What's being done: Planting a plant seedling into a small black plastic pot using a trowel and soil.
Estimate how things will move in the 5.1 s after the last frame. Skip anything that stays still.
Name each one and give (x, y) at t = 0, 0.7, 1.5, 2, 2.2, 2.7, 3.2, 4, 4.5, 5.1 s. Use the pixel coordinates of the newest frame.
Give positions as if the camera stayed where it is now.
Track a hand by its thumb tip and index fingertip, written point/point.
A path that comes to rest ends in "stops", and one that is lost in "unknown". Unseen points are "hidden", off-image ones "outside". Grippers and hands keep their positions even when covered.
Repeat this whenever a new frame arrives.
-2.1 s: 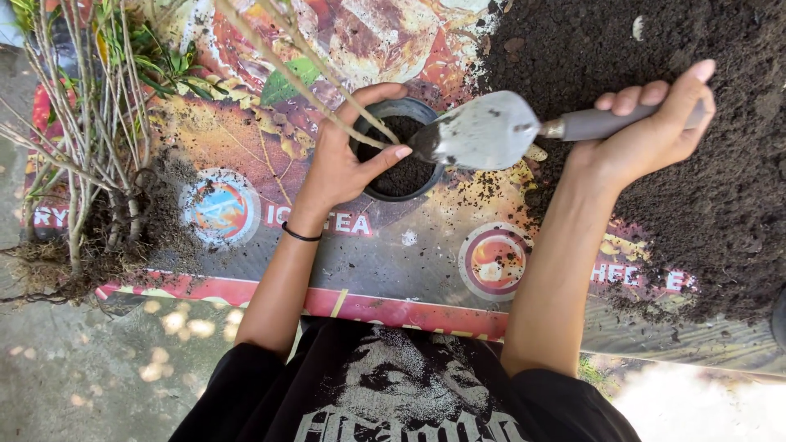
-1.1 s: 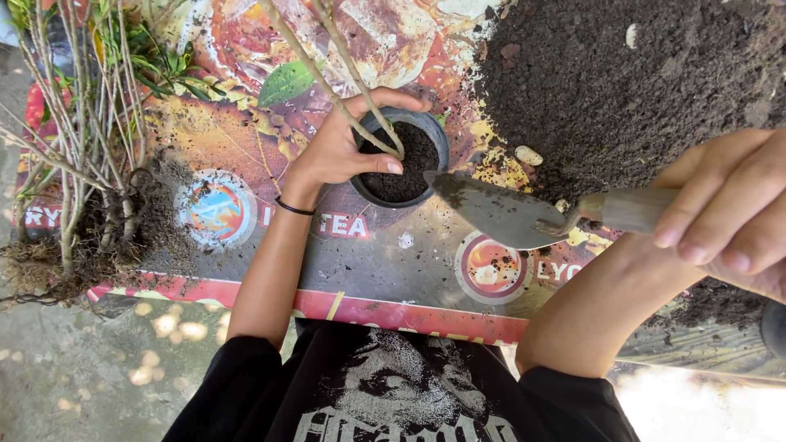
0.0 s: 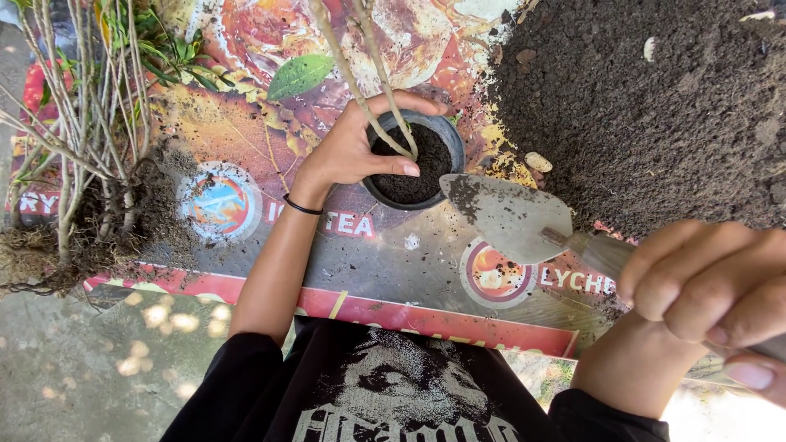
metal trowel with gray handle: (565, 238) (582, 244) (620, 233) (599, 226) (574, 247) (565, 241) (470, 235) (523, 288) (498, 267) (537, 333)
small black plastic pot: (411, 161) (406, 168) (401, 173) (403, 173) (397, 173) (407, 149) (401, 167) (414, 168) (416, 169) (432, 171)
forked seedling with green leaves: (366, 74) (321, 22) outside outside outside outside (321, 51) (389, 68) (390, 78) (383, 71)
left hand: (421, 176)/(433, 114) (414, 180)/(427, 118) (411, 184)/(421, 124) (411, 185)/(421, 126) (404, 184)/(415, 126) (377, 184)/(357, 85) (410, 195)/(371, 104) (407, 177)/(403, 104) (410, 175)/(405, 101) (433, 175)/(407, 103)
right hand: (720, 352)/(725, 333) (778, 366)/(758, 335) (771, 270)/(773, 268) (692, 271)/(715, 261) (630, 304)/(649, 286) (559, 303)/(561, 268) (485, 270)/(496, 255) (522, 316)/(535, 287) (506, 302)/(523, 269) (538, 384)/(526, 367)

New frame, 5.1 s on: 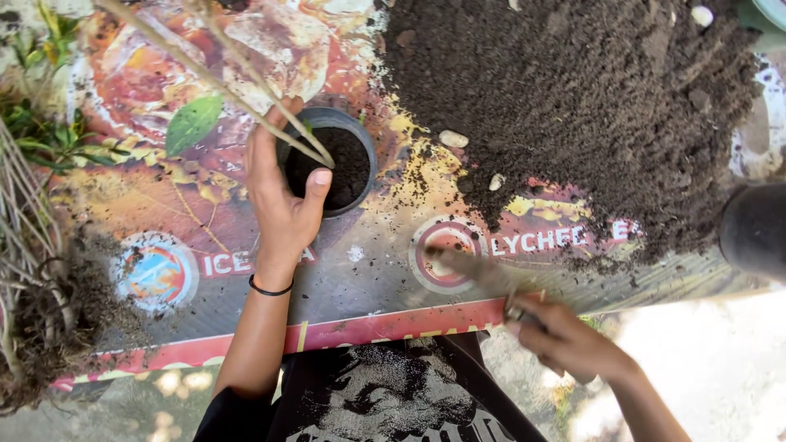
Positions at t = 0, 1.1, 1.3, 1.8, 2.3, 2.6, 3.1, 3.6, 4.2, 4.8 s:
metal trowel with gray handle: (497, 285) (473, 259) (531, 235) (574, 238) (561, 219) (581, 206) (611, 219) (586, 188) (604, 212) (519, 180)
forked seedling with green leaves: (239, 80) (245, 86) (245, 83) (237, 82) (226, 75) (223, 76) (219, 75) (217, 68) (223, 70) (286, 81)
left hand: (326, 166)/(283, 103) (338, 163)/(293, 108) (337, 162)/(294, 110) (342, 162)/(297, 112) (340, 161)/(297, 111) (341, 159)/(298, 109) (339, 161)/(296, 109) (338, 161)/(294, 110) (338, 160)/(294, 108) (266, 161)/(301, 89)
right hand: (508, 332)/(497, 320) (488, 289)/(481, 290) (539, 275)/(526, 274) (575, 287)/(573, 289) (557, 253)/(564, 252) (575, 245)/(593, 249) (609, 260)/(635, 251) (569, 222)/(582, 225) (602, 257)/(608, 254) (546, 225)/(548, 210)

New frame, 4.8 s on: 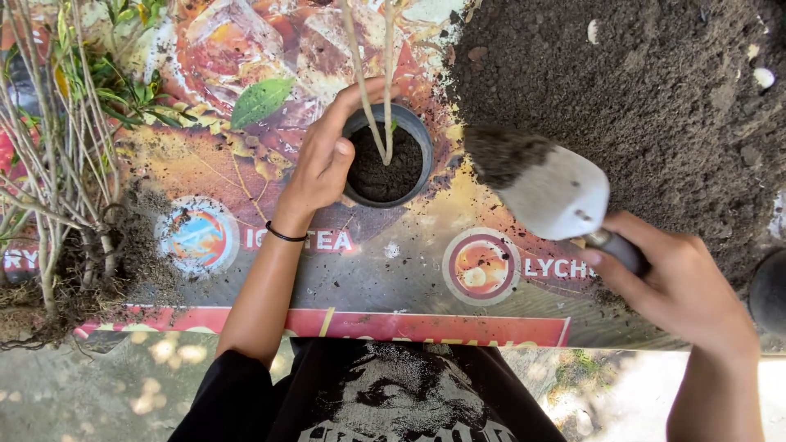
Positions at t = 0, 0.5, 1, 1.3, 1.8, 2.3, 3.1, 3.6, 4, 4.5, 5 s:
metal trowel with gray handle: (567, 206) (485, 159) (478, 175) (456, 182) (481, 159) (472, 188) (499, 156) (516, 138) (500, 164) (507, 185) (488, 190)
forked seedling with green leaves: (375, 74) (383, 71) (385, 73) (387, 72) (389, 71) (388, 69) (389, 72) (386, 68) (388, 68) (389, 60) (392, 60)
left hand: (344, 143)/(382, 83) (348, 149)/(378, 79) (348, 152)/(379, 81) (351, 148)/(384, 83) (385, 133)/(398, 121) (384, 130)/(395, 125) (383, 130)/(400, 116) stops
right hand: (588, 254)/(591, 240) (529, 185)/(538, 158) (549, 184)/(546, 143) (558, 189)/(533, 152) (528, 182)/(539, 138) (579, 193)/(554, 209) (651, 108)/(599, 148) (664, 95)/(614, 132) (644, 136)/(604, 170) (683, 154)/(623, 183) (654, 148)/(588, 182)

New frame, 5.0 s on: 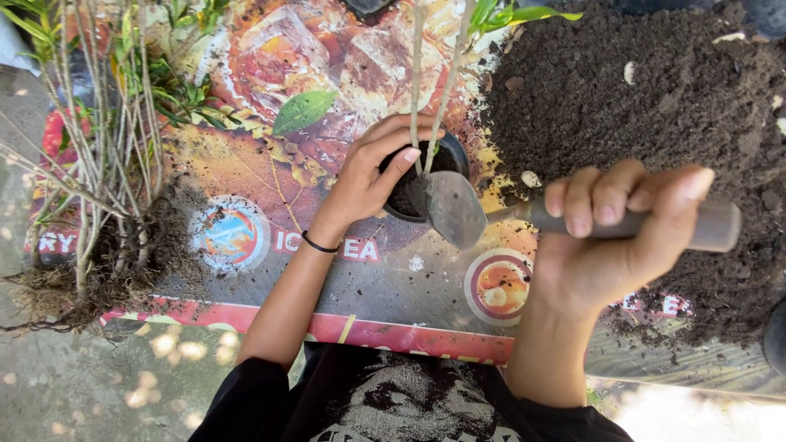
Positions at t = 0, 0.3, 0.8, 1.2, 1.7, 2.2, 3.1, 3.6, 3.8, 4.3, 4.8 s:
metal trowel with gray handle: (522, 212) (510, 207) (535, 195) (519, 206) (521, 195) (534, 177) (546, 159) (552, 125) (548, 129) (553, 132) (522, 128)
small black plastic pot: (422, 176) (423, 176) (420, 174) (419, 174) (419, 172) (421, 170) (424, 179) (414, 174) (404, 175) (405, 180) (404, 181)
forked seedling with green leaves: (435, 83) (435, 84) (435, 85) (430, 86) (433, 90) (427, 92) (430, 96) (426, 92) (411, 85) (436, 87) (450, 92)
left hand: (419, 151)/(436, 133) (418, 151)/(434, 132) (418, 149)/(432, 136) (417, 148)/(430, 142) (418, 150)/(430, 144) (419, 148)/(429, 145) (419, 154)/(433, 145) (384, 155)/(391, 102) (415, 208)/(377, 107) (424, 251)/(405, 119) (425, 228)/(389, 115)
right hand: (692, 185)/(622, 213) (660, 179)/(602, 209) (731, 182)/(648, 212) (707, 187)/(637, 209) (707, 183)/(636, 201) (726, 173)/(657, 177) (733, 142)/(643, 155) (743, 79)/(651, 104) (753, 77)/(654, 107) (760, 78)/(664, 108) (691, 58)/(612, 97)

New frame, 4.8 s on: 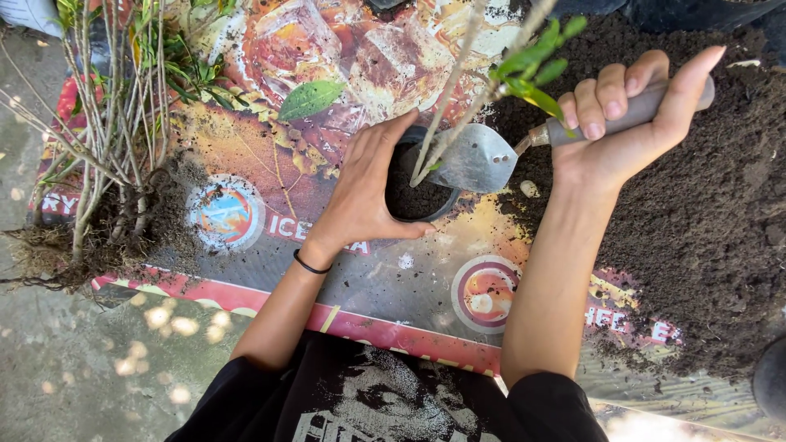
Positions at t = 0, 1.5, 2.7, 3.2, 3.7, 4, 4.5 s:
metal trowel with gray handle: (538, 136) (588, 139) (590, 140) (591, 141) (602, 126) (623, 131) (602, 134)
forked seedling with green leaves: (470, 92) (477, 87) (483, 83) (496, 76) stops
left hand: (430, 226)/(408, 109) (411, 231)/(422, 118) (412, 241)/(413, 120) (171, 252)/(121, 99) (228, 126)/(197, 51) (228, 103)/(199, 35) (262, 95)/outside
right hand: (716, 82)/(632, 114) (761, 86)/(703, 111) (767, 87)/(702, 112) outside/(712, 104) outside/(729, 94) outside/(752, 101) outside/(730, 97)

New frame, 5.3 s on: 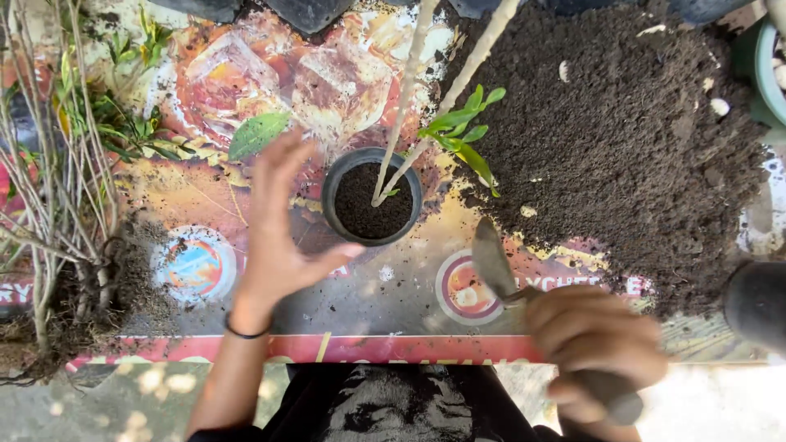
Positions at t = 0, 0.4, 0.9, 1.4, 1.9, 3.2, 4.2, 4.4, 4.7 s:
metal trowel with gray handle: (526, 304) (474, 291) (553, 288) (447, 286) (493, 280) (476, 260) (459, 198) (462, 192) (428, 213)
small black plastic pot: (371, 198) (368, 199) (363, 200) (363, 201) (362, 199) (360, 202) (347, 213) (349, 213) (342, 200)
forked seedling with green leaves: (427, 104) (387, 111) (394, 111) (432, 109) (429, 108) (402, 111) (397, 157) (376, 145) (361, 126)
left hand: (357, 248)/(303, 146) (404, 243)/(348, 165) (397, 238)/(331, 161) (391, 244)/(322, 159) (398, 247)/(324, 160) (386, 187)/(367, 159) (370, 228)/(353, 164) (396, 251)/(316, 166) (372, 232)/(329, 139)
right hand: (562, 391)/(561, 361) (443, 352)/(463, 351) (591, 371)/(592, 351) (536, 394)/(532, 350) (615, 397)/(598, 356) (514, 315)/(504, 293) (479, 255)/(474, 213) (474, 254)/(471, 209) (462, 261)/(455, 216)

